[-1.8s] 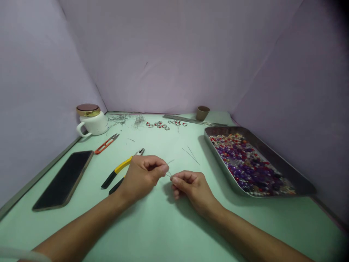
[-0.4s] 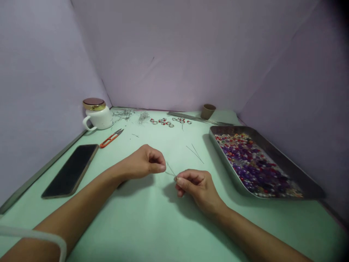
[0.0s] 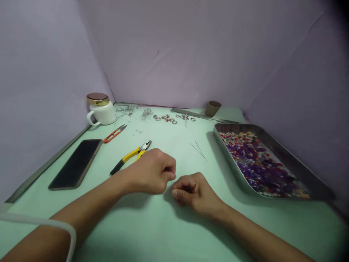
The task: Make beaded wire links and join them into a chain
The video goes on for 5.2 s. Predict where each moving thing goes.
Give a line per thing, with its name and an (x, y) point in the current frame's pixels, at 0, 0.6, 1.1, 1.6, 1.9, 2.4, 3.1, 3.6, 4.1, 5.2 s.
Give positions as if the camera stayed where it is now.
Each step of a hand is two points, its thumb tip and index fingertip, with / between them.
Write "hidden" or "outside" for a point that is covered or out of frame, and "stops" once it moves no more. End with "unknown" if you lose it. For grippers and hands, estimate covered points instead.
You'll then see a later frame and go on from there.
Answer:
thin wire link with bead: (172, 187) (185, 168) (183, 168) (180, 171) (180, 167) (179, 170) (179, 165) (180, 164) (180, 167) (184, 158)
left hand: (171, 178)/(169, 182) (175, 173)/(170, 177) (177, 166)/(183, 166) (177, 176)/(178, 184) (169, 150)/(172, 151) (182, 167)/(179, 172) (180, 162)/(177, 165) (181, 167)/(179, 165) (178, 169)/(179, 168) (181, 166)/(182, 164)
right hand: (173, 193)/(174, 200) (186, 168)/(184, 171) (184, 170)/(183, 173) (185, 176)/(178, 177) (181, 170)/(180, 174) (180, 171)/(180, 174) (186, 164)/(180, 167) (184, 165)/(182, 168) (183, 167)/(182, 170) (190, 161)/(189, 159)

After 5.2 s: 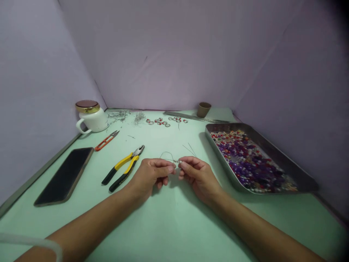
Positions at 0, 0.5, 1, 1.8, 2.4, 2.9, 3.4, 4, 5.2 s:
thin wire link with bead: (176, 162) (175, 182) (170, 172) (173, 175) (171, 178) (171, 178) (172, 176) (172, 176) (173, 173)
left hand: (173, 170)/(174, 168) (173, 184)/(172, 185) (171, 172)/(169, 174) (171, 177)/(172, 181) (169, 181)/(171, 187) (169, 180)/(170, 186) (171, 175)/(172, 179) stops
right hand: (181, 165)/(180, 162) (177, 180)/(175, 179) (175, 174)/(172, 175) (174, 176)/(173, 176) (173, 181)/(172, 182) (174, 178)/(172, 180) (173, 174)/(171, 175) (174, 175)/(171, 175) (173, 174)/(173, 174)

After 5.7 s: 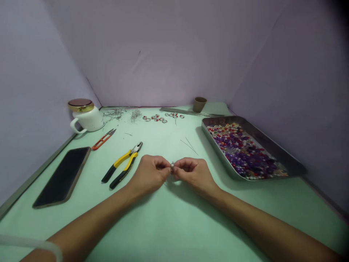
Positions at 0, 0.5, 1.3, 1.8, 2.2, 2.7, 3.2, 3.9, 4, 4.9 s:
thin wire link with bead: (172, 167) (172, 168) (174, 168) (169, 165) (171, 164) (173, 164) (173, 164) (175, 161) (176, 161) (169, 163)
left hand: (169, 170)/(171, 173) (170, 172)/(171, 175) (172, 169)/(174, 167) (171, 165)/(168, 166) (171, 169)/(171, 165) (171, 168)/(171, 166) (172, 167)/(173, 164) (173, 166)/(174, 162) (173, 166)/(175, 162) (168, 165)/(169, 169)
right hand: (173, 169)/(173, 170) (174, 171)/(173, 172) (174, 165)/(175, 165) (173, 165)/(171, 163) (172, 165)/(172, 162) (173, 166)/(173, 168) (173, 166)/(175, 168) (176, 163)/(177, 165) (176, 163)/(178, 165) (172, 164)/(170, 165)

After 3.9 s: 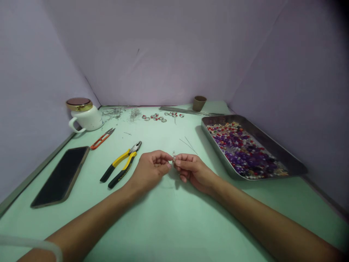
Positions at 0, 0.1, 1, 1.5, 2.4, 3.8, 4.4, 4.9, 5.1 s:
thin wire link with bead: (174, 161) (174, 160) (168, 163) (169, 164) (173, 164) (168, 173) (168, 166) stops
left hand: (172, 166)/(173, 161) (172, 166)/(174, 161) (167, 165)/(168, 169) (170, 165)/(169, 169) (170, 167)/(170, 167) (150, 175)/(158, 179) (151, 167)/(152, 172) (154, 156)/(152, 161) (154, 149)/(151, 154)
right hand: (175, 163)/(176, 165) (175, 162)/(177, 165) (171, 164)/(169, 165) (171, 164)/(170, 164) (174, 163)/(174, 162) (167, 178)/(168, 180) (170, 169)/(170, 168) (171, 170)/(170, 170) (169, 171)/(170, 172)

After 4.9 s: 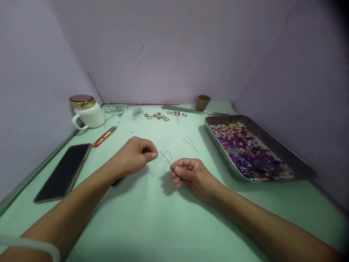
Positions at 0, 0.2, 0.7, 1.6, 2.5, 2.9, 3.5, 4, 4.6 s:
left hand: (156, 155)/(154, 159) (156, 148)/(154, 152) (164, 158)/(168, 164) (163, 153)/(164, 160) (164, 154)/(162, 159) (169, 163)/(166, 167) (164, 156)/(168, 144) (171, 163)/(173, 161) (172, 166)/(169, 167)
right hand: (174, 169)/(173, 169) (172, 171)/(172, 171) (175, 164)/(176, 164) (172, 169)/(172, 169) (171, 176)/(169, 176) (173, 175)/(169, 175) (174, 165)/(174, 166) (172, 168)/(170, 171) (172, 171)/(169, 175)

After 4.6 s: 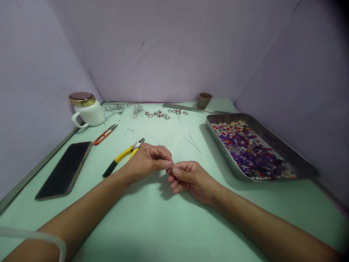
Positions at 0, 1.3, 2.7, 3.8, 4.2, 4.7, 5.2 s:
left hand: (173, 164)/(170, 165) (169, 162)/(166, 169) (159, 156)/(158, 160) (174, 165)/(173, 164) (172, 161)/(173, 161) (170, 162)/(174, 164) (172, 159)/(173, 164)
right hand: (173, 169)/(169, 173) (171, 171)/(170, 174) (171, 175)/(170, 175) (175, 166)/(173, 170) (173, 167)/(171, 167) (172, 167)/(169, 166) (174, 167)/(174, 167)

